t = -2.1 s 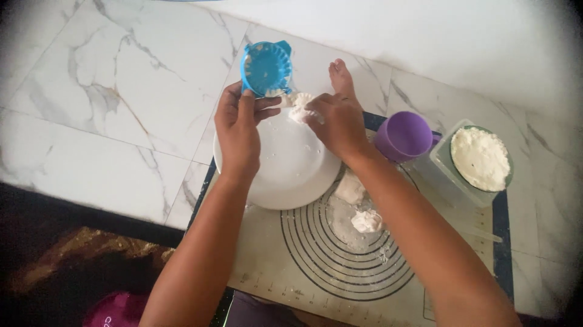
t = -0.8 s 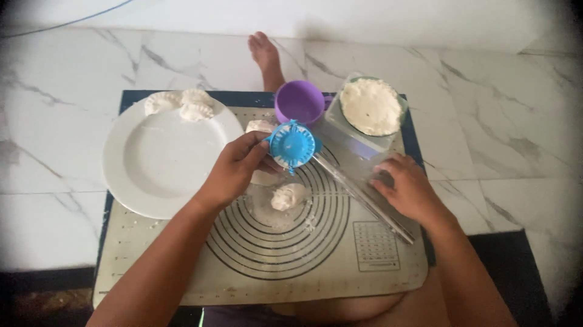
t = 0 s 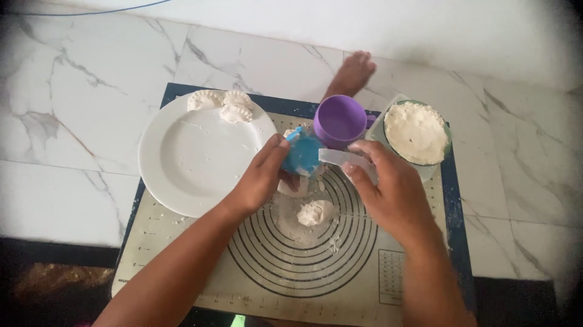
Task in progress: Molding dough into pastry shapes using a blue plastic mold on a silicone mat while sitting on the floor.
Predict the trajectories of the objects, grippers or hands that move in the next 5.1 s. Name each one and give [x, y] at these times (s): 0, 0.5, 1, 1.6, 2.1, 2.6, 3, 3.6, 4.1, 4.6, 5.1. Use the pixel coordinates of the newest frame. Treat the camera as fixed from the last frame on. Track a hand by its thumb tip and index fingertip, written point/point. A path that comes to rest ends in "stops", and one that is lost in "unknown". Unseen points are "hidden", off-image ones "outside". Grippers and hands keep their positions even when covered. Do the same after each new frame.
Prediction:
blue plastic dumpling mold: [302, 154] [335, 172] [326, 178] [340, 171] [326, 188] [300, 179] [304, 182] [304, 183] [304, 184] [302, 180] [300, 175]
translucent plastic knife: [344, 159] [341, 151] [350, 166] [383, 161] [364, 168] [344, 158] [342, 166] [342, 167] [342, 172] [328, 180] [324, 187]
left hand: [283, 143]/[298, 152] [302, 161]/[292, 164] [301, 164]/[294, 158] [309, 165]/[314, 148] [315, 189]/[328, 154] [290, 161]/[312, 152] [294, 164]/[315, 161] [295, 164]/[317, 159] [299, 162]/[322, 154] [298, 162]/[321, 151] [292, 159]/[313, 147]
right hand: [348, 169]/[353, 148] [349, 162]/[341, 154] [340, 178]/[347, 166] [357, 171]/[359, 166] [335, 184]/[332, 176] [358, 170]/[338, 157] [339, 170]/[339, 155] [339, 171]/[337, 160] [343, 172]/[339, 165] [332, 181]/[329, 177] [328, 188]/[325, 186]

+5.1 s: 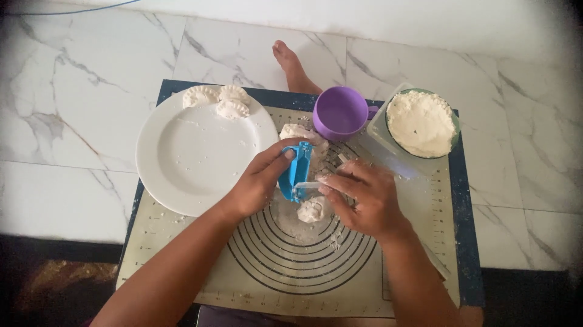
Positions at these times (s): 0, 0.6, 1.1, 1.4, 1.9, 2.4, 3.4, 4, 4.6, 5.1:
blue plastic dumpling mold: [295, 172] [294, 171] [293, 169] [290, 168] [292, 169] [294, 169] [316, 184] [326, 169] [305, 169] [301, 162]
translucent plastic knife: [317, 185] [314, 188] [316, 190] [315, 190] [314, 190] [312, 193] [376, 181] [349, 229] [351, 175] [335, 171]
left hand: [285, 155]/[308, 141] [284, 154]/[305, 140] [282, 153]/[306, 138] [280, 150]/[303, 134] [282, 152]/[304, 137] [282, 153]/[305, 139] [303, 174]/[313, 165] [290, 160]/[315, 143] [297, 163]/[296, 142] [300, 163]/[298, 153]
right hand: [324, 185]/[320, 183] [322, 187]/[319, 188] [324, 188]/[323, 189] [324, 190]/[323, 190] [325, 189]/[320, 190] [321, 196]/[318, 192] [334, 186]/[345, 173] [343, 186]/[339, 189] [335, 185]/[344, 142] [328, 181]/[332, 151]

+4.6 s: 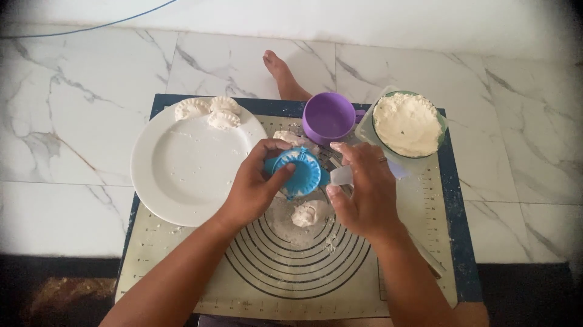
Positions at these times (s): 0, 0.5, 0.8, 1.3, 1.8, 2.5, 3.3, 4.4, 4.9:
blue plastic dumpling mold: [297, 173] [294, 166] [291, 165] [288, 162] [288, 161] [289, 162] [296, 171] stops
translucent plastic knife: [342, 176] [327, 173] [342, 170] [348, 156] [342, 159] [334, 163] [322, 166] stops
left hand: [289, 168]/[287, 146] [292, 167]/[290, 157] [289, 164]/[290, 159] [285, 161]/[286, 157] [285, 160]/[285, 156] [286, 159]/[287, 154] [299, 173]/[295, 158] [299, 176]/[294, 160] [297, 176]/[294, 163]
right hand: [327, 187]/[334, 144] [320, 183]/[323, 154] [335, 174]/[339, 154] [349, 165]/[338, 158] [341, 163]/[333, 161] [340, 171]/[327, 156] [318, 171]/[319, 162] [319, 170]/[316, 163] [324, 169]/[322, 163]

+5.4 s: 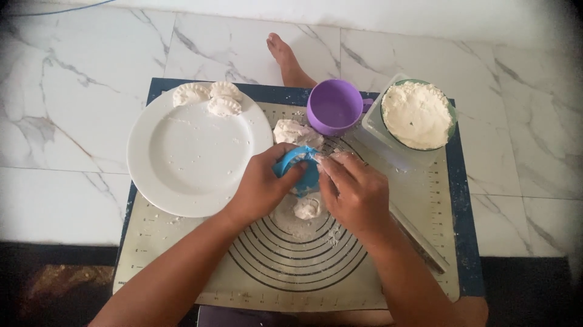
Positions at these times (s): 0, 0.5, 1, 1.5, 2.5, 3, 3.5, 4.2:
blue plastic dumpling mold: [298, 168] [297, 166] [297, 172] [298, 176] [297, 179] [297, 181] [298, 183] [298, 187]
translucent plastic knife: [321, 159] [319, 158] [315, 161] [315, 162] [315, 165] [315, 167] [313, 169] [308, 172]
left hand: [305, 167]/[304, 156] [301, 164]/[301, 154] [301, 167]/[301, 161] [303, 170]/[302, 165] [301, 173]/[303, 171] [301, 173]/[303, 170] [305, 176]/[306, 173] [305, 180]/[308, 177]
right hand: [321, 164]/[319, 157] [320, 163]/[318, 156] [321, 169]/[317, 162] [326, 168]/[322, 164] [320, 169]/[317, 168] [317, 171]/[315, 169] [317, 171]/[316, 170] [313, 175]/[312, 173]

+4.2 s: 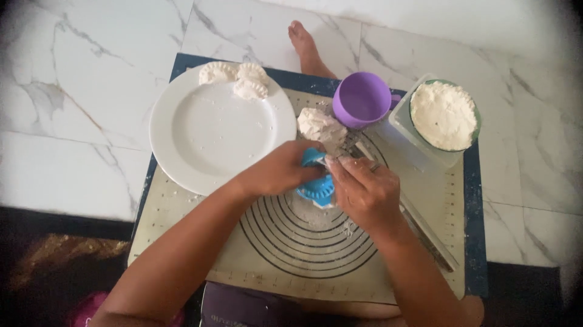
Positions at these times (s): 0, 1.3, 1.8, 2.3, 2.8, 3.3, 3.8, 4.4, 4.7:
blue plastic dumpling mold: [315, 177] [320, 164] [321, 164] [323, 158] stops
translucent plastic knife: [328, 163] [335, 152] [335, 152] [335, 153] [342, 152] [339, 152] [344, 150] [350, 149] [351, 149]
left hand: [324, 171]/[326, 168] [325, 156]/[325, 154] [326, 156]/[324, 157] [318, 152]/[322, 154] [323, 158]/[328, 152] [323, 160]/[328, 149] [322, 160]/[329, 150] [322, 160]/[328, 149] [320, 160]/[326, 146]
right hand: [332, 166]/[332, 164] [338, 153]/[340, 151] [338, 152]/[338, 151] [337, 153]/[337, 153] [342, 152]/[343, 150] [341, 154]/[342, 151] [344, 151]/[345, 147] [348, 149]/[351, 147] [350, 149]/[352, 147]

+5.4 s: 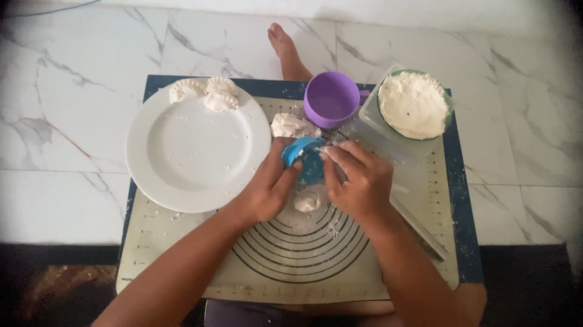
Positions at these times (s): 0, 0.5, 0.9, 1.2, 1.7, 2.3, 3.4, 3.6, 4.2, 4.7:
translucent plastic knife: [325, 152] [323, 150] [320, 151] [319, 155] [316, 159] [315, 160] [313, 166] [313, 163] [314, 156] [315, 154]
left hand: [296, 161]/[304, 149] [296, 164]/[304, 151] [297, 164]/[305, 149] [297, 165]/[303, 149] [298, 170]/[301, 149] [293, 173]/[294, 156] [285, 166]/[291, 149] [283, 164]/[288, 147] [284, 167]/[292, 152] [285, 168]/[291, 153]
right hand: [323, 150]/[323, 151] [324, 151]/[325, 149] [320, 153]/[321, 150] [316, 157]/[318, 155] [320, 161]/[316, 158] [320, 167]/[316, 163] [319, 168]/[313, 168] [321, 165]/[311, 164] [325, 162]/[315, 159] [321, 163]/[317, 160]

